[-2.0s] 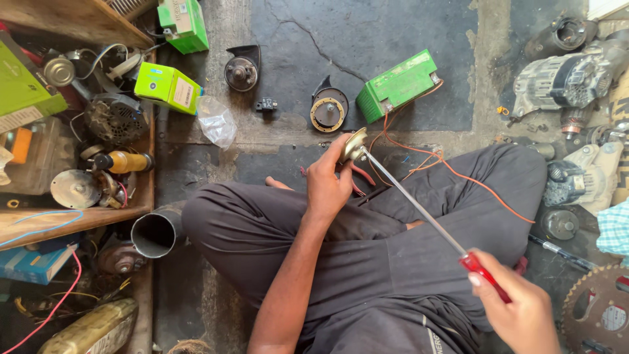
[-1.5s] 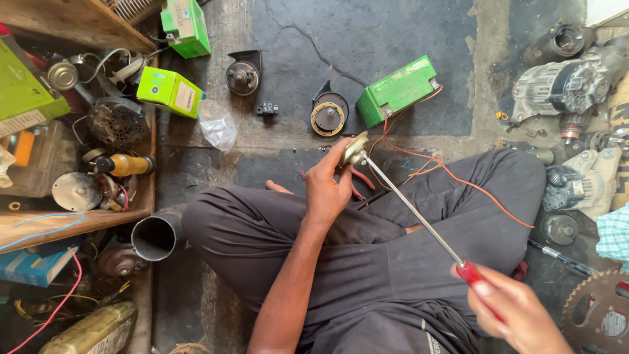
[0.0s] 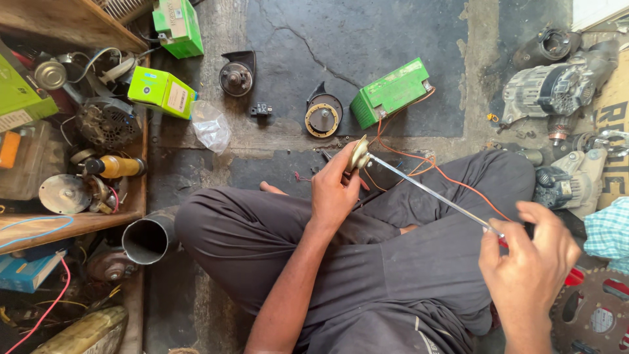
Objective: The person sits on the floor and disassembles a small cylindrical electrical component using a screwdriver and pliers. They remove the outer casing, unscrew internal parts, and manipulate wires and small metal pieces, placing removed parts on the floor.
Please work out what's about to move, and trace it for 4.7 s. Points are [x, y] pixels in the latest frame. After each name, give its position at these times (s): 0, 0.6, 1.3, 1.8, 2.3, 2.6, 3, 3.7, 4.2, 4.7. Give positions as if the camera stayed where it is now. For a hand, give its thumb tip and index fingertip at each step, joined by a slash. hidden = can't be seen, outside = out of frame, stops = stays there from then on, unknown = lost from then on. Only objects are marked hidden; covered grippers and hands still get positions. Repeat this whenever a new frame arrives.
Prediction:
round brass horn housing: [359, 154] [357, 155] [351, 156] [328, 171] [337, 163] [299, 152] [317, 153] [327, 166] [345, 171] [347, 181]
long red-handled screwdriver: [474, 218] [472, 215] [466, 219] [451, 245] [424, 232] [398, 194] [368, 172] stops
pink-handled pliers: [352, 177] [352, 177] [352, 177] [352, 177] [352, 177] [352, 177] [341, 189] [371, 194] [357, 194] [358, 199]
small metal contact strip: hidden hidden hidden hidden [329, 162] [291, 151] [312, 147] [330, 158] hidden hidden
left hand: [356, 170]/[353, 139] [358, 170]/[353, 141] [351, 170]/[345, 141] [307, 153]/[326, 156] [305, 146]/[339, 137] [268, 146]/[299, 133] [284, 142]/[315, 133] [312, 143]/[330, 142] [326, 152]/[343, 151] [332, 160]/[343, 159]
right hand: [490, 234]/[494, 229] [469, 215]/[481, 213] [458, 222]/[467, 211] [460, 251]/[445, 238] [427, 272]/[426, 236] [417, 214]/[406, 203] [361, 188]/[366, 176] [389, 204]/[382, 194] [376, 205]/[375, 194] [368, 200]/[377, 198]

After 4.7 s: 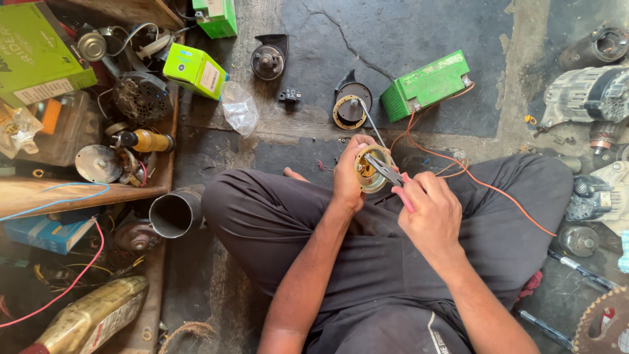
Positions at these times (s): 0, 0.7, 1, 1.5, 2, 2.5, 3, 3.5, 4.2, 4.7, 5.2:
round brass horn housing: [374, 168] [369, 163] [371, 160] [367, 162] [366, 162] [372, 173] [363, 156] [367, 157] [375, 171] [374, 161] [375, 168]
pink-handled pliers: [396, 181] [388, 185] [390, 191] [387, 188] [393, 183] [408, 172] [382, 185] [390, 183] [415, 163] [400, 182] [404, 179]
left hand: [361, 146]/[372, 146] [352, 147]/[362, 141] [352, 151]/[355, 141] [349, 147]/[357, 144] [350, 150]/[354, 144] [361, 150]/[367, 146] [348, 144]/[351, 137] [354, 144]/[356, 140] [369, 148]/[375, 149] [361, 146]/[366, 141] [363, 149]/[369, 147]
right hand: [396, 189]/[406, 187] [389, 207]/[391, 189] [386, 209]/[393, 202] [381, 193]/[389, 190] [382, 187]/[393, 182] [396, 176]/[413, 171] [382, 206]/[386, 183] [386, 189]/[394, 186] [409, 168]/[421, 160] [397, 198]/[401, 179] [397, 185]/[406, 179]

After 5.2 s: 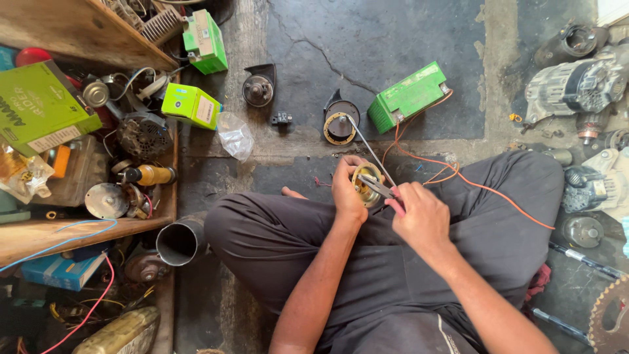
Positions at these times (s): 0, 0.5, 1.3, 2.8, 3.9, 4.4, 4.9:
round brass horn housing: [367, 185] [371, 182] [379, 171] [358, 155] [368, 162] [375, 160] [377, 154]
pink-handled pliers: [388, 195] [396, 184] [413, 169] [388, 176] [390, 170] [420, 154] [426, 150]
small metal contact strip: hidden hidden hidden [357, 148] hidden [381, 164] hidden
left hand: [353, 168]/[358, 165] [359, 162]/[366, 160] [367, 147]/[377, 150] [340, 144]/[344, 137] [354, 145]/[358, 139] [357, 136]/[383, 137] [382, 154]/[385, 133]
right hand: [389, 200]/[396, 193] [397, 192]/[403, 181] [420, 174]/[423, 162] [402, 194]/[390, 180] [391, 178]/[397, 174] [428, 163]/[431, 157] [446, 167]/[433, 156]

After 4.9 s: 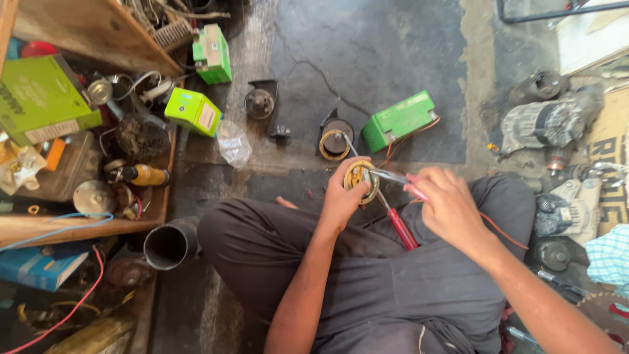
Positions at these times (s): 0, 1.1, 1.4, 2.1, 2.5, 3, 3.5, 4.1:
round brass horn housing: [361, 182] [370, 175] [372, 173] [370, 178] [372, 176] [377, 174] stops
pink-handled pliers: [405, 181] [410, 185] [412, 185] [410, 190] [410, 190] [414, 187] stops
left hand: [365, 183]/[368, 164] [378, 171]/[382, 156] [378, 171]/[382, 155] [377, 174]/[380, 159] [378, 171]/[383, 154] [382, 173]/[388, 154] [380, 168]/[385, 149] [382, 173]/[390, 154]
right hand: [423, 197]/[411, 186] [430, 205]/[415, 206] [422, 194]/[421, 199] [425, 207]/[414, 206] [427, 205]/[414, 204] [423, 208]/[417, 208] [423, 205]/[414, 207] [426, 210]/[418, 209]

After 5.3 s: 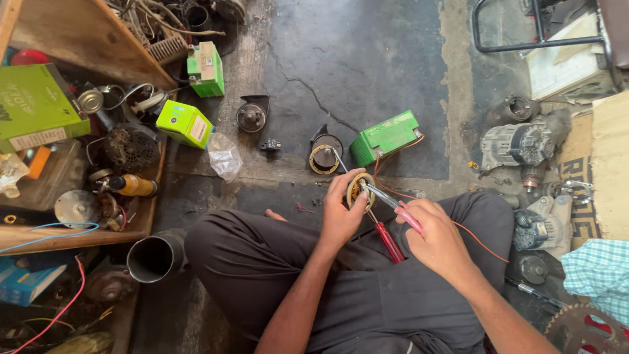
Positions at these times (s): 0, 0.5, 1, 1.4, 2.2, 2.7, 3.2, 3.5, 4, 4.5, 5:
round brass horn housing: [361, 192] [361, 196] [361, 199] [362, 202] [368, 194] [369, 197] [369, 201] stops
pink-handled pliers: [398, 207] [398, 208] [407, 200] [388, 317] stops
left hand: [364, 194]/[362, 171] [367, 198]/[366, 174] [367, 201]/[365, 178] [365, 204]/[362, 179] [368, 214]/[364, 175] [369, 215]/[366, 177] [369, 219]/[368, 179] [370, 219]/[368, 180] [371, 221]/[370, 182] [371, 218]/[367, 182] [368, 217]/[364, 183]
right hand: [418, 231]/[403, 219] [415, 231]/[401, 220] [417, 216]/[414, 206] [416, 307]/[416, 296] [372, 189]/[375, 184] [373, 190]/[376, 186] [375, 192]/[378, 192] [375, 192]/[380, 191] [376, 195]/[379, 190] [376, 198]/[375, 190] [402, 194]/[399, 189]

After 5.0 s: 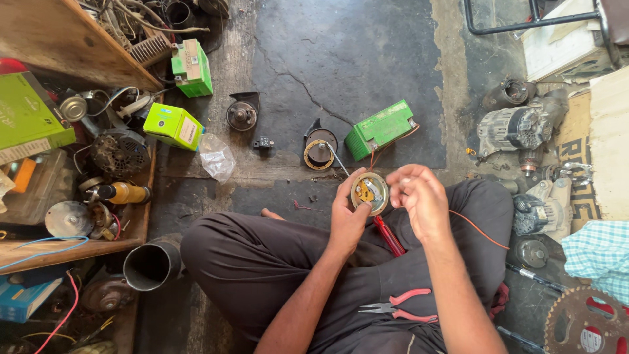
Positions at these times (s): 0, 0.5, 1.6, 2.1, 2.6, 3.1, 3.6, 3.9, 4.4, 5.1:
round brass horn housing: [370, 194] [367, 194] [365, 196] [364, 196] [366, 195] [363, 197] [291, 181] [295, 179] [309, 177] [320, 175]
long red-handled screwdriver: [374, 215] [374, 215] [374, 215] [374, 215] [374, 215] [374, 215] [374, 215] [374, 215] [359, 171] [366, 174]
small metal contact strip: [374, 190] [371, 187] [375, 194] [400, 185] [385, 191] [372, 196] [339, 191] [321, 188] hidden hidden
left hand: [368, 206]/[362, 171] [371, 197]/[365, 174] [367, 199]/[363, 177] [362, 202]/[364, 176] [361, 204]/[362, 176] [350, 197]/[355, 176] [277, 180]/[276, 162] [281, 178]/[281, 162] [297, 173]/[299, 160] [311, 171]/[311, 158]
right hand: [402, 180]/[399, 176] [374, 194]/[380, 187] [377, 194]/[382, 191] [408, 186]/[403, 182] [367, 196]/[372, 186] [373, 193]/[372, 195] [321, 191]/[323, 188] [332, 196]/[324, 185] [356, 185]/[359, 170] [345, 185]/[345, 181]

